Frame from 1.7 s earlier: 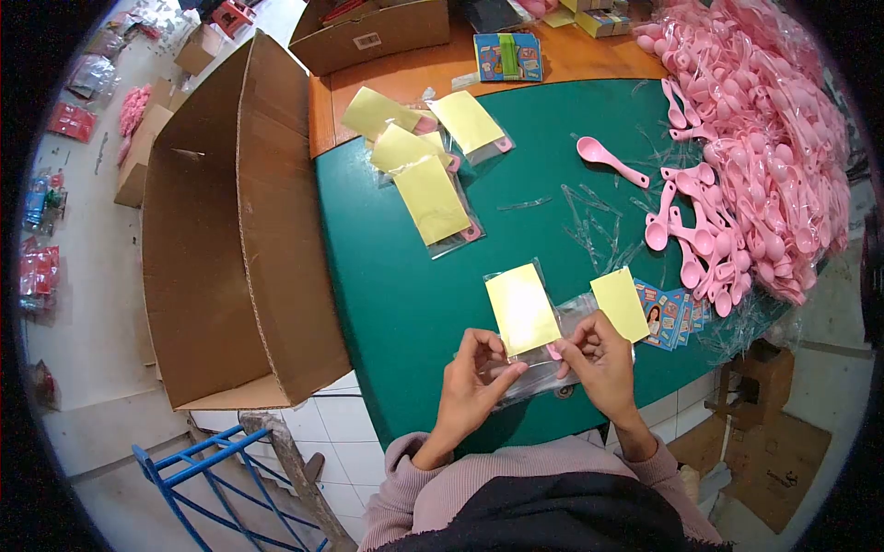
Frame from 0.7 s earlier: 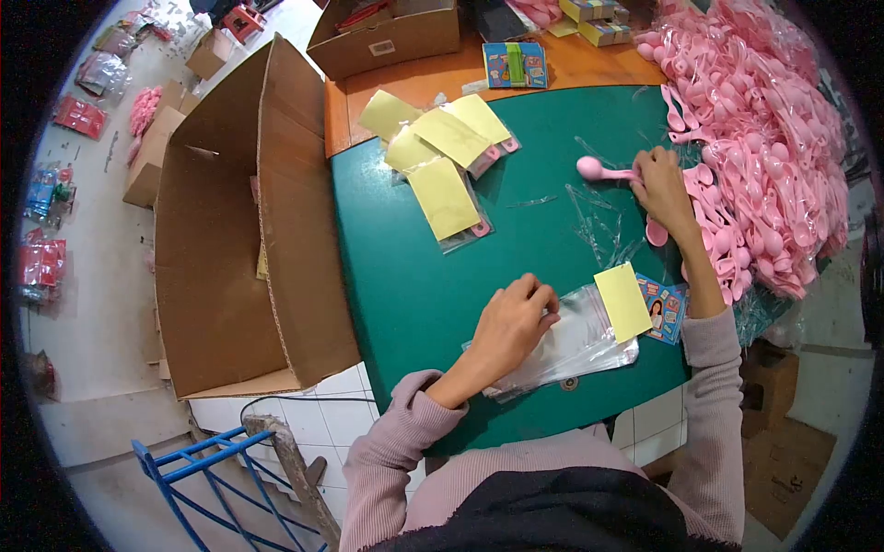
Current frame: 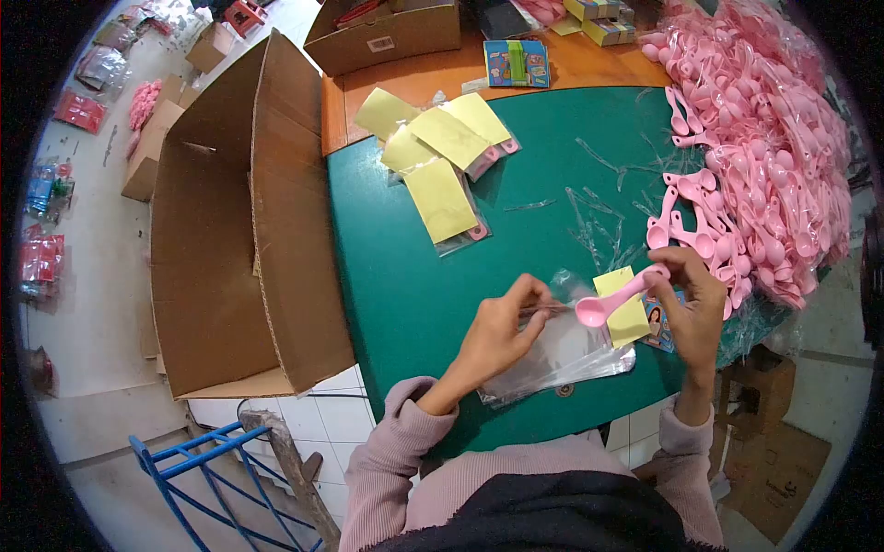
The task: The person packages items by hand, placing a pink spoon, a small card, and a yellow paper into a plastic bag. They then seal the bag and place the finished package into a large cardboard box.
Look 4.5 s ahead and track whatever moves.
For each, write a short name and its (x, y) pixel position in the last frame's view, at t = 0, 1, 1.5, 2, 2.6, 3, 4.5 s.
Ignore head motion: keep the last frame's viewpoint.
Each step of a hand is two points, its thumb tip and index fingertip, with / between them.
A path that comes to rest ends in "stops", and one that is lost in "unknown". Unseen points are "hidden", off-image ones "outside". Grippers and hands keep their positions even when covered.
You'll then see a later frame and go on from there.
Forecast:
pink spoon: (620, 295) (610, 314) (602, 312) (592, 331) (544, 351) (530, 347) (542, 356)
clear plastic bag: (541, 324) (532, 341) (531, 350) (541, 360) (537, 352) (525, 354) (529, 368)
printed card with yellow back: (622, 306) (622, 306) (622, 306) (622, 306) (622, 306) (617, 303) (582, 326)
left hand: (551, 316)/(545, 299) (542, 317)/(540, 293) (552, 331)/(551, 299) (562, 339)/(568, 308) (548, 314)/(574, 317) (534, 308)/(557, 307) (550, 329)/(550, 327)
right hand: (651, 276)/(654, 258) (635, 297)/(642, 287) (646, 295)/(653, 282) (625, 302)/(638, 284) (682, 345)/(648, 296) (636, 340)/(621, 310) (695, 255)/(683, 230)

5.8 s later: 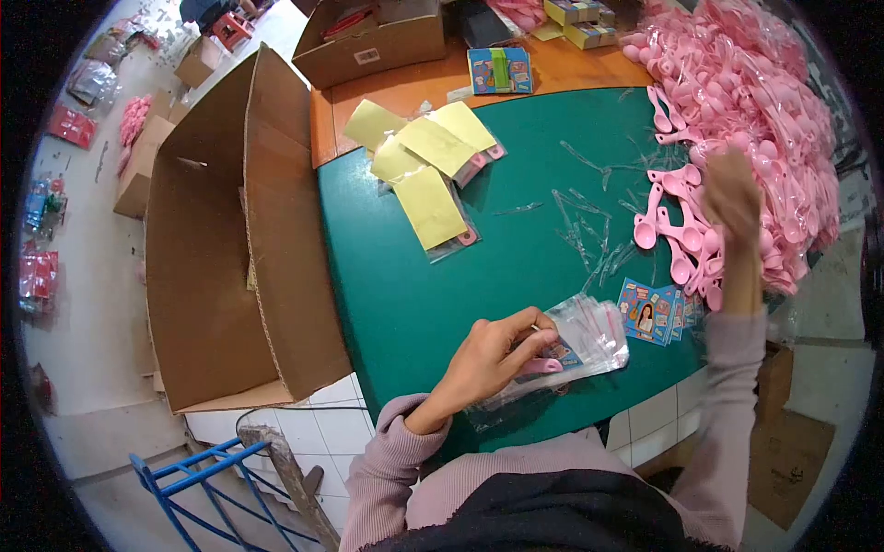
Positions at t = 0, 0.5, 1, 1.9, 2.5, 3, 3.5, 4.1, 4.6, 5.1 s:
pink spoon: (536, 366) (537, 359) (535, 360) (539, 374) (487, 328) (514, 343) (512, 333) (520, 327) (518, 327) (520, 346)
clear plastic bag: (533, 366) (539, 359) (533, 360) (547, 364) (547, 344) (529, 338) (526, 332) (509, 310) (506, 309) (509, 322)
printed card with yellow back: (555, 355) (558, 347) (554, 347) (549, 353) (529, 329) (537, 338) (534, 328) (506, 284) (505, 285) (510, 300)
left hand: (548, 336)/(546, 336) (548, 327)/(543, 326) (543, 327)/(541, 330) (565, 344)/(541, 315) (580, 360)/(546, 337) (598, 398)/(585, 386) (601, 412)/(588, 399) (495, 367)/(505, 344) (484, 376)/(468, 320) (483, 360)/(492, 327)
right hand: (693, 183)/(688, 163) (611, 309)/(606, 294) (695, 215)/(684, 193) (571, 359)/(559, 343) (568, 356)/(564, 348) (567, 390)/(564, 373) (552, 366)/(547, 344) (533, 381)/(523, 344) (505, 386)/(506, 369) (596, 403)/(589, 389)

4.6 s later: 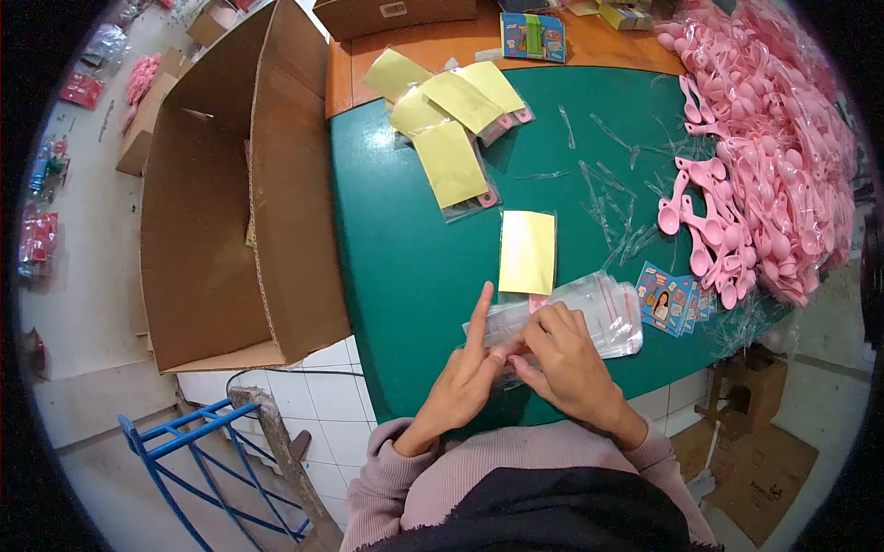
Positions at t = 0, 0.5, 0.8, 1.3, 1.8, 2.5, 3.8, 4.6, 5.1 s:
pink spoon: (537, 299) (536, 321) (573, 185) (561, 190) (552, 268) (538, 332) (544, 332) (550, 348) (545, 350)
clear plastic bag: (526, 279) (527, 293) (582, 204) (572, 200) (541, 241) (517, 302) (523, 297) (527, 304) (523, 306)
printed card with yellow back: (528, 253) (529, 270) (586, 229) (584, 223) (540, 264) (516, 288) (521, 284) (529, 299) (525, 300)
left hand: (495, 350)/(484, 287) (495, 332)/(508, 296) (517, 334)/(536, 316) (543, 322)/(549, 301) (535, 263)/(544, 236) (515, 355)/(521, 340) (525, 362)/(512, 356) (518, 362)/(506, 354) (507, 353)/(501, 342)
right hand: (518, 362)/(521, 343) (617, 388)/(610, 372) (690, 193)/(691, 179) (582, 245)/(607, 193) (548, 362)/(549, 325) (657, 355)/(639, 349) (557, 368)/(549, 335) (553, 348)/(556, 343) (551, 343)/(550, 319)

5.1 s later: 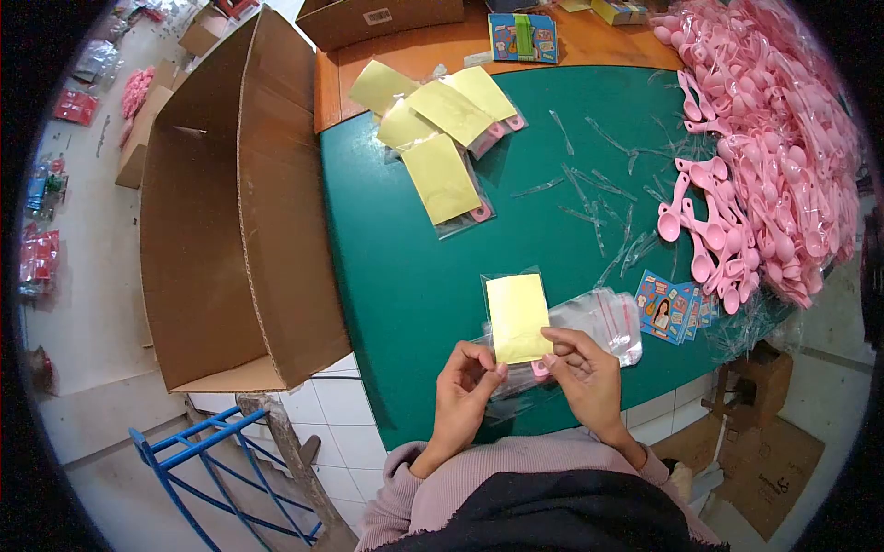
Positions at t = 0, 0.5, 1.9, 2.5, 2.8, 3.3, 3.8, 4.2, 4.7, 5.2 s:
pink spoon: (540, 367) (514, 198) stops
clear plastic bag: (518, 324) (468, 186) stops
printed card with yellow back: (519, 319) (465, 184) stops
pink spoon: (674, 208) (675, 210) (646, 294) (603, 330) (569, 359) (525, 366) (508, 372) (552, 355) (565, 373) (553, 377)
clear plastic bag: hidden (563, 354) (549, 355) (564, 364) (558, 365) (523, 362) (513, 351) (555, 355) (568, 372) (563, 363)
printed card with yellow back: (662, 306) (662, 306) (662, 306) (662, 306) (662, 306) (668, 310) (676, 297) (607, 356) (592, 371) (575, 362)
left hand: (503, 369)/(497, 359) (507, 330)/(504, 265) (575, 338)/(568, 299) (575, 342)/(586, 313) (571, 331)/(590, 337) (489, 325)/(536, 323) (497, 320)/(532, 332) (559, 339)/(568, 331) (572, 367)/(576, 316) (525, 360)/(520, 295)
right hand: (547, 359)/(547, 334) (690, 200)/(679, 187) (682, 276)/(692, 257) (623, 316)/(637, 287) (636, 326)/(638, 310) (685, 319)/(691, 281) (700, 300)/(698, 286) (642, 346)/(632, 320) (591, 379)/(595, 362) (601, 354)/(599, 337)

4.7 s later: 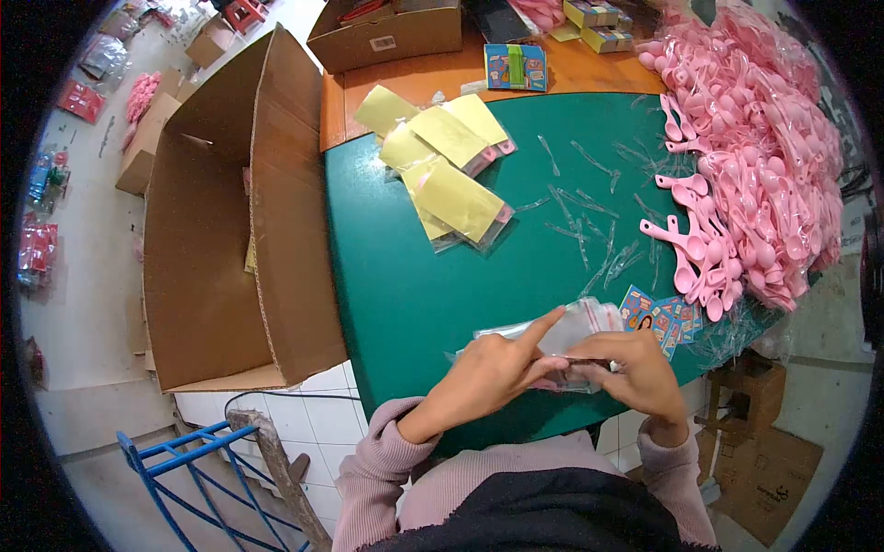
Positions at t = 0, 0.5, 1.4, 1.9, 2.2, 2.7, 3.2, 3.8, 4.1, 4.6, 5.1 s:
pink spoon: (552, 374) (541, 378) (563, 272) (541, 294) (545, 296) (543, 334) (540, 338) (541, 340) (549, 340) (548, 325) (555, 330)
clear plastic bag: (555, 373) (550, 366) (576, 294) (538, 269) (537, 269) (528, 307) (530, 307) (530, 314) (533, 307) (534, 303) (541, 303)
printed card with yellow back: (577, 368) (561, 361) (571, 273) (548, 249) (546, 252) (534, 287) (534, 290) (532, 295) (535, 293) (537, 277) (539, 283)
left hand: (558, 366)/(561, 320) (514, 361)/(508, 301) (514, 355)/(497, 306) (475, 340)/(467, 311) (473, 342)/(467, 313) (501, 370)/(504, 334) (501, 363)/(506, 333) (506, 368)/(512, 335) (507, 363)/(513, 331) (512, 342)/(521, 325) (511, 351)/(528, 344)
right hand: (577, 379)/(580, 362) (586, 356)/(584, 341) (581, 336)/(591, 310) (523, 354)/(524, 333) (527, 343)/(533, 328) (517, 389)/(522, 367) (510, 417)/(511, 402) (525, 391)/(533, 373) (524, 393)/(529, 381) (603, 426)/(602, 411) (564, 357)/(561, 329)

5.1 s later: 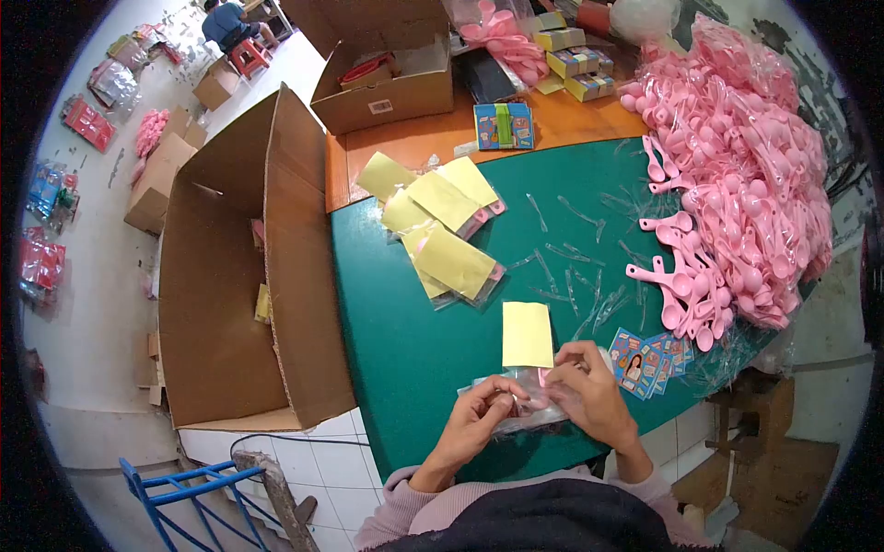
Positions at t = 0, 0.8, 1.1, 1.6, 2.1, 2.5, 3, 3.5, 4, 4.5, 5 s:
printed card with yellow back: (454, 262) (454, 262) (454, 262) (436, 244) (405, 185) (409, 196) stops
pink spoon: (544, 375) (547, 389) (550, 392) hidden hidden hidden hidden hidden hidden hidden hidden
clear plastic bag: (528, 353) (522, 359) (525, 359) (462, 222) (422, 166) stops
printed card with yellow back: (526, 335) (521, 352) (524, 353) (461, 216) (420, 162) stops
pink spoon: (659, 277) (659, 277) (659, 277) (656, 267) (679, 240) (584, 308) (585, 311) (586, 301) (588, 301) (572, 302) (554, 319)
clear plastic bag: hidden hidden hidden (537, 390) (537, 390) (546, 386) (527, 381) (521, 374) (514, 360) stops
packaged spoon with yellow card: (431, 282) (431, 282) (431, 282) (421, 258) (389, 208) (392, 215) stops
packaged spoon with yellow card: (470, 182) (470, 182) (470, 182) (469, 180) (459, 153) stops
packaged spoon with yellow card: (384, 177) (384, 177) (384, 177) (382, 175) (365, 133) stops
packaged spoon with yellow card: (403, 213) (403, 213) (403, 213) (402, 209) (377, 160) stops
left hand: (505, 396)/(520, 389) (514, 402)/(506, 394) (516, 401)/(516, 382) (496, 290)/(489, 250) (464, 240)/(456, 213) (548, 364)/(540, 347) (542, 358)/(537, 345) (531, 336)/(528, 326) (526, 327)/(523, 316) (531, 333)/(524, 310) (530, 331)/(529, 308)
right hand: (554, 400)/(549, 374) (555, 382)/(559, 376) (563, 384)/(558, 362) (664, 273)/(658, 259) (698, 244)/(698, 226) (608, 276)/(608, 256) (610, 282)/(611, 273) (625, 276)/(623, 267) (628, 278)/(629, 267) (614, 284)/(618, 275) (582, 294)/(594, 282)

